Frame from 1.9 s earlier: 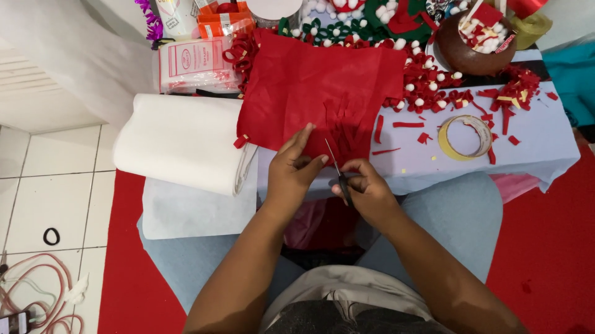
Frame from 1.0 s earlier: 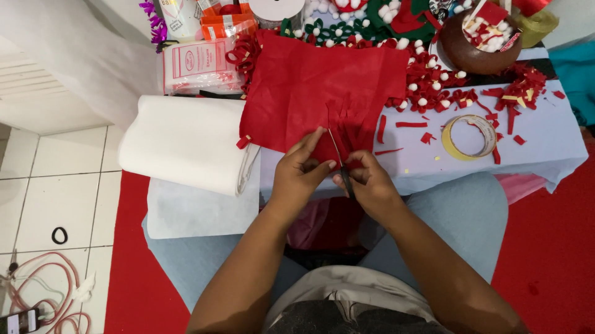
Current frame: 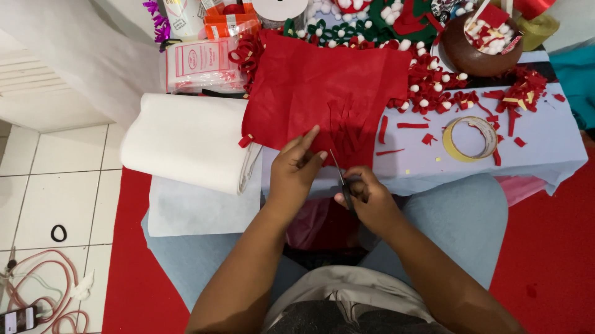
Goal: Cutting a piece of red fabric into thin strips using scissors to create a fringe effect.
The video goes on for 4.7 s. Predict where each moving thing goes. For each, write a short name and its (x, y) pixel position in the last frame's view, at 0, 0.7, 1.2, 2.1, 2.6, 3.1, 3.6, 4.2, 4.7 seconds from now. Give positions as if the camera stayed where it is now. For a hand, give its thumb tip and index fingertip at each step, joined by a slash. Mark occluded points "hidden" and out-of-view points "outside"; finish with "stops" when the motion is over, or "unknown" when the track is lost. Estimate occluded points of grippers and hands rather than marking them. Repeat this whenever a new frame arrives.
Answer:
black-handled scissors: (343, 183) (343, 181) (347, 180) (347, 172) (347, 170) (353, 176) (343, 183) stops
narrow red fabric strip: (327, 152) (330, 152) (337, 156) (337, 158) (339, 160) (328, 151) (329, 151) (329, 151) (334, 154)
left hand: (325, 154)/(318, 125) (330, 156)/(319, 124) (336, 163)/(327, 129) (331, 157)/(328, 133) (333, 160)/(331, 135) (320, 151)/(318, 130) (325, 155)/(320, 130) (326, 154)/(319, 130) (332, 160)/(325, 133)
right hand: (338, 197)/(346, 178) (338, 197)/(345, 177) (340, 192)/(347, 175) (341, 187)/(349, 170) (340, 182)/(347, 167) (347, 188)/(354, 172) (339, 199)/(345, 180) (339, 197)/(345, 178) (337, 193)/(344, 175)

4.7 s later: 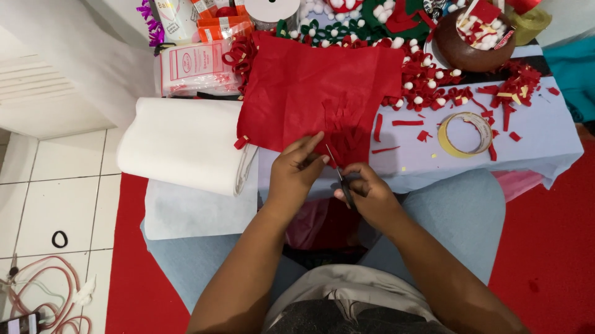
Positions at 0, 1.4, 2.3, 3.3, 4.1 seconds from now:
black-handled scissors: (340, 178) (345, 165) (390, 165) (383, 170) (349, 188)
narrow red fabric strip: (330, 154) (333, 153) (346, 169) (345, 163) (329, 153)
left hand: (328, 160)/(321, 133) (327, 161)/(310, 121) (340, 180)/(351, 161) (326, 155)/(333, 147) (321, 153)/(324, 139)
right hand: (335, 193)/(342, 175) (336, 176)/(346, 161) (358, 175)/(385, 144) (354, 175)/(380, 151) (333, 205)/(339, 188)

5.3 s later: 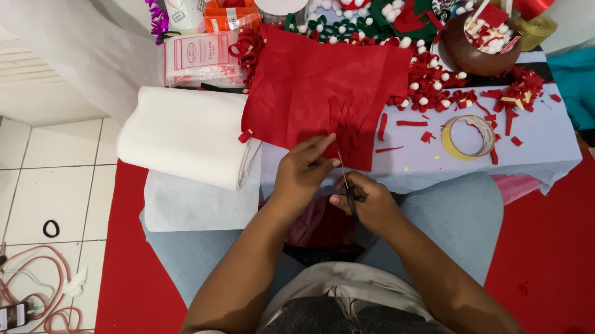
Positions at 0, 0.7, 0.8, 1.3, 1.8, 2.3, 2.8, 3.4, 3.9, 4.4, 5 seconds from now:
black-handled scissors: (347, 186) (348, 186) (348, 186) (349, 184) (350, 190) (351, 191) (357, 185) (359, 187) (410, 196) (392, 161) (377, 179)
narrow red fabric strip: (337, 156) (337, 155) (338, 156) (337, 155) (337, 156) (337, 156) (348, 163) (354, 169) (356, 177) (357, 172) (346, 173)
left hand: (338, 161)/(335, 134) (335, 161)/(334, 134) (335, 162)/(335, 134) (333, 161)/(333, 133) (333, 160)/(333, 132) (334, 160)/(333, 131) (345, 172)/(346, 143) (351, 176)/(352, 146) (352, 188)/(358, 146) (347, 181)/(356, 145) (335, 162)/(345, 155)
right hand: (331, 198)/(339, 192) (333, 200)/(341, 191) (333, 200)/(340, 191) (334, 198)/(340, 192) (334, 201)/(341, 194) (335, 201)/(342, 195) (342, 195)/(348, 191) (342, 197)/(348, 193) (382, 193)/(400, 182) (365, 167)/(386, 141) (353, 178)/(374, 161)

